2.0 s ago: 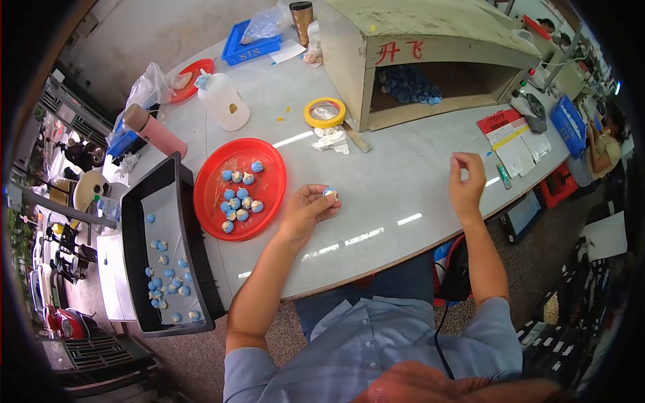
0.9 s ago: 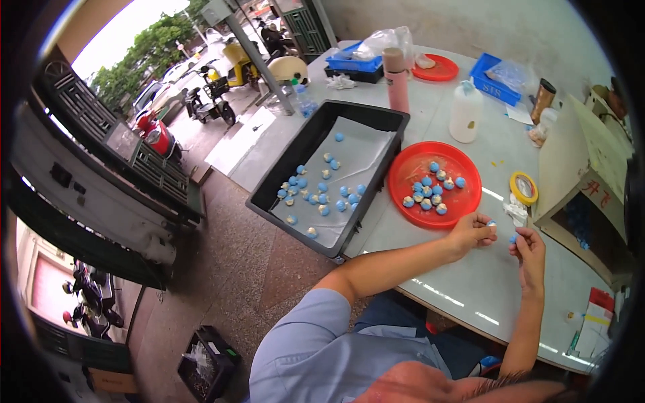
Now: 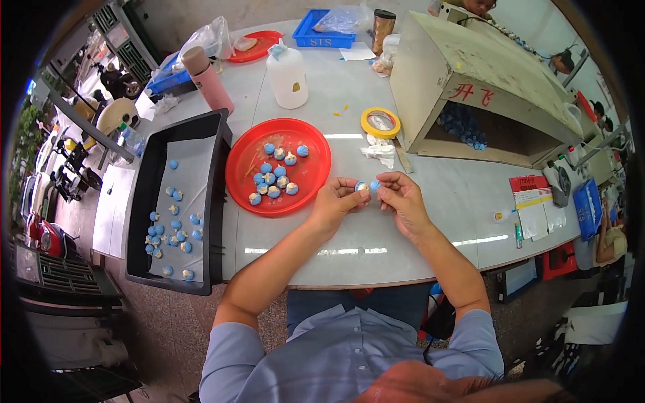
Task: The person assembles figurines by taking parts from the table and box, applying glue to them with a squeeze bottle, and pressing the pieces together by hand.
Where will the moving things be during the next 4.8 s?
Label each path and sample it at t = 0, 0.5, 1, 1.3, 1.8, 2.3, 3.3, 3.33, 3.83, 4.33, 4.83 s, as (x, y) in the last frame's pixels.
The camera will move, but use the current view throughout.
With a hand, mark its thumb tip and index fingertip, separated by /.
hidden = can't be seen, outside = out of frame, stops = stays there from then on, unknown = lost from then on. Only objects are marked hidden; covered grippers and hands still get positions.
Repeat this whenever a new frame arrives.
blue and cream figurine head: (362, 188) (362, 190) (369, 188) (372, 192) (374, 196) (373, 196) (371, 207) (370, 207) (373, 207) (364, 193) (366, 192)
left hand: (365, 190)/(358, 184) (365, 190)/(358, 187) (358, 184)/(364, 184) (364, 190)/(369, 188) (368, 194)/(371, 191) (366, 190)/(370, 194) (369, 196)/(366, 202) (369, 196)/(366, 203) (371, 195)/(369, 201) (361, 185)/(362, 189) (362, 187)/(363, 185)
right hand: (381, 188)/(381, 178) (373, 194)/(371, 186) (379, 191)/(376, 179) (381, 195)/(379, 183) (382, 201)/(380, 189) (378, 197)/(380, 189) (372, 193)/(376, 207) (373, 193)/(378, 207) (376, 191)/(383, 206) (383, 185)/(378, 195) (375, 191)/(371, 188)

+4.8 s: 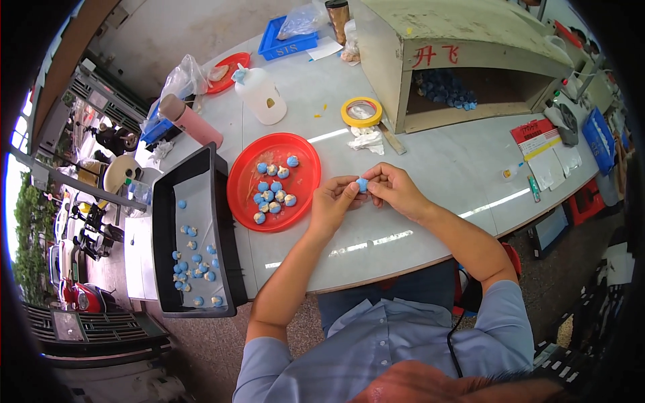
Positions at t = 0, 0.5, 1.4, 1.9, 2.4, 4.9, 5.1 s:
left hand: (356, 182)/(358, 179) (361, 190)/(362, 185) (367, 187)/(366, 184) (363, 187)/(362, 179) (354, 182)/(358, 178) (320, 182)/(316, 168) (323, 181)/(319, 166)
right hand: (370, 183)/(366, 180) (370, 190)/(367, 186) (373, 187)/(370, 182) (373, 187)/(368, 181) (368, 185)/(366, 190) (386, 79)/(385, 73) (393, 84)/(392, 75)

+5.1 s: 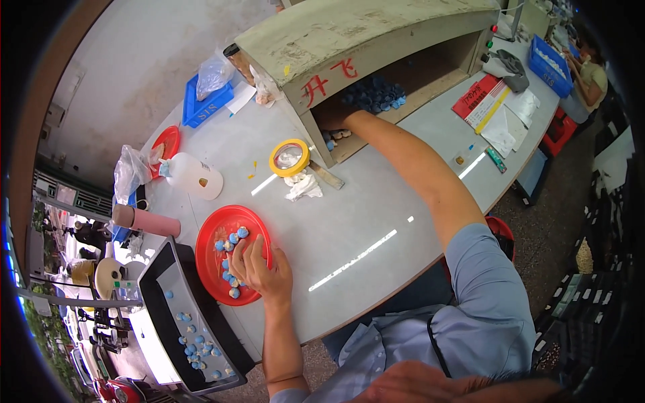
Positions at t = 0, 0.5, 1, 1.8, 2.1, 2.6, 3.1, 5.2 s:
blue and cream figurine head: hidden (345, 189) (335, 209) (318, 238) (327, 239) stops
small glue squeeze bottle with blue nozzle: (463, 157) (463, 157) (463, 157) (462, 151) (384, 166) (343, 229) (350, 243) (348, 251)
left hand: (271, 247)/(261, 237) (271, 248)/(260, 241) (318, 238)/(308, 225) (319, 243)/(319, 234) (327, 247)/(328, 234) (322, 247)/(323, 238) (326, 250)/(328, 240) (320, 247)/(322, 239)
right hand: (308, 115)/(304, 105) (350, 142)/(352, 137) (325, 224)/(323, 216) (460, 156)/(480, 143) (379, 175)/(385, 165) (341, 237)/(333, 225) (344, 246)/(339, 237) (342, 251)/(339, 244)

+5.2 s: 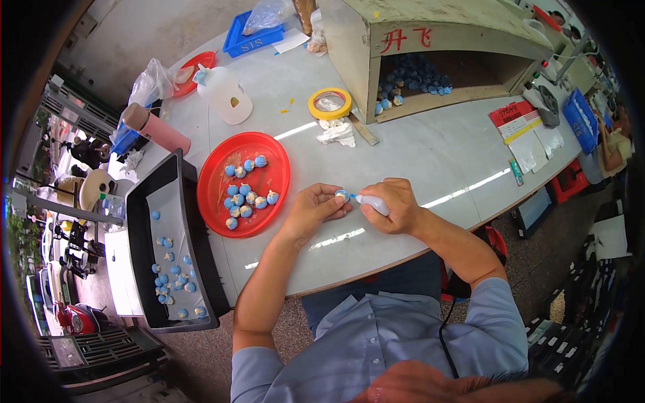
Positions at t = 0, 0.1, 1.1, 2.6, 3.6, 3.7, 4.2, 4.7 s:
blue and cream figurine head: (343, 196) (342, 197) (342, 196) (346, 180) (351, 193) (352, 192) (332, 188) (343, 187)
small glue squeeze bottle with blue nozzle: (374, 204) (373, 204) (372, 205) (401, 169) (420, 162) (421, 162) (377, 183) (375, 191)
left hand: (342, 196)/(343, 190) (341, 196)/(343, 191) (343, 194)/(342, 191) (352, 189)/(343, 174) (354, 201)/(351, 187) (355, 199)/(351, 186) (338, 191)/(332, 179) (348, 194)/(342, 179)
right hand: (367, 204)/(367, 194) (365, 204)/(366, 195) (366, 204)/(367, 195) (400, 171)/(394, 156) (419, 170)/(420, 156) (422, 166)/(420, 152) (376, 184)/(371, 173) (369, 192)/(368, 184)

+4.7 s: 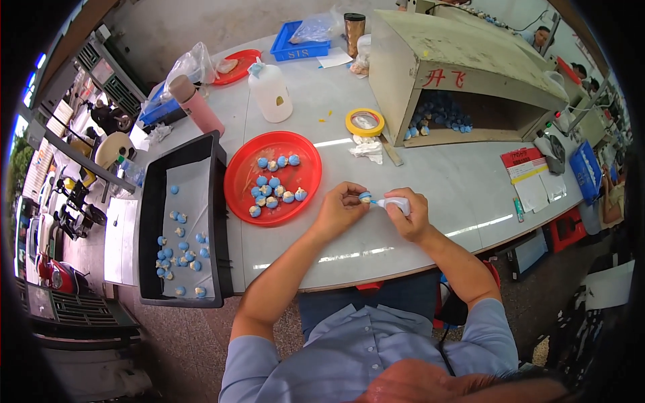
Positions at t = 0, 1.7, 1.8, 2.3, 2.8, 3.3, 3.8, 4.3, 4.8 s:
small glue squeeze bottle with blue nozzle: (395, 205) (447, 176) (471, 181) (512, 201) stops
small blue cap piece: hidden hidden hidden hidden hidden hidden (379, 176) (370, 188) (370, 192)
left hand: (368, 205)/(365, 191) (367, 199)/(364, 188) (360, 200)/(357, 190) (358, 197)/(354, 188) (361, 199)/(358, 191) (363, 199)/(360, 190) (365, 191)/(362, 184) stops
right hand: (391, 204)/(390, 197) (441, 182)/(446, 166) (464, 184)/(471, 174) (510, 200)/(523, 198) (443, 125)/(446, 122) (441, 128)/(444, 124) (383, 181)/(382, 168) (375, 193)/(373, 181) (377, 197)/(374, 186)

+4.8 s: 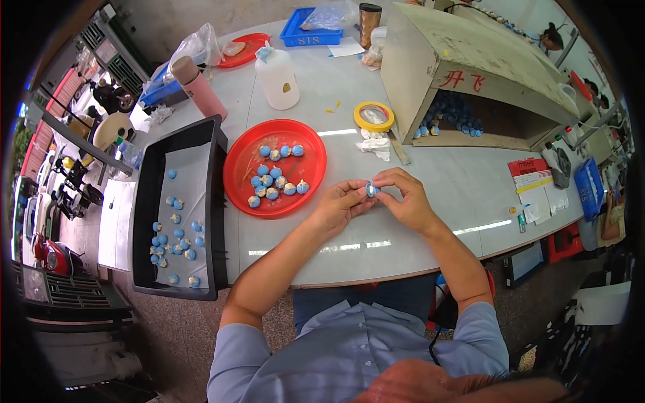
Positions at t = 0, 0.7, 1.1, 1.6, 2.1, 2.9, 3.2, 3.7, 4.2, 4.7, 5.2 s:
blue and cream figurine head: (370, 190) (371, 193) (374, 189) (385, 200) (383, 197) (384, 192) (379, 183) (363, 184) (368, 188) (311, 157) (296, 151)
small blue cap piece: (374, 189) (373, 192) (376, 187) hidden hidden hidden (380, 180) (364, 183) (369, 187) (311, 156) (297, 150)
left hand: (364, 187)/(369, 184) (367, 192)/(367, 186) (366, 183)/(370, 187) (382, 187)/(381, 193) (380, 184)/(379, 191) (379, 181)/(379, 188) (373, 175)/(374, 177) (358, 182)/(359, 178) (364, 189)/(364, 181) (320, 165)/(311, 151) (293, 165)/(283, 150)
right hand: (381, 195)/(379, 184) (381, 199)/(378, 190) (375, 194)/(379, 191) (388, 182)/(395, 196) (387, 180)/(391, 193) (388, 175)/(392, 189) (389, 174)/(387, 181) (374, 183)/(369, 178) (377, 188)/(372, 180) (387, 176)/(383, 167) (421, 140)/(423, 129)

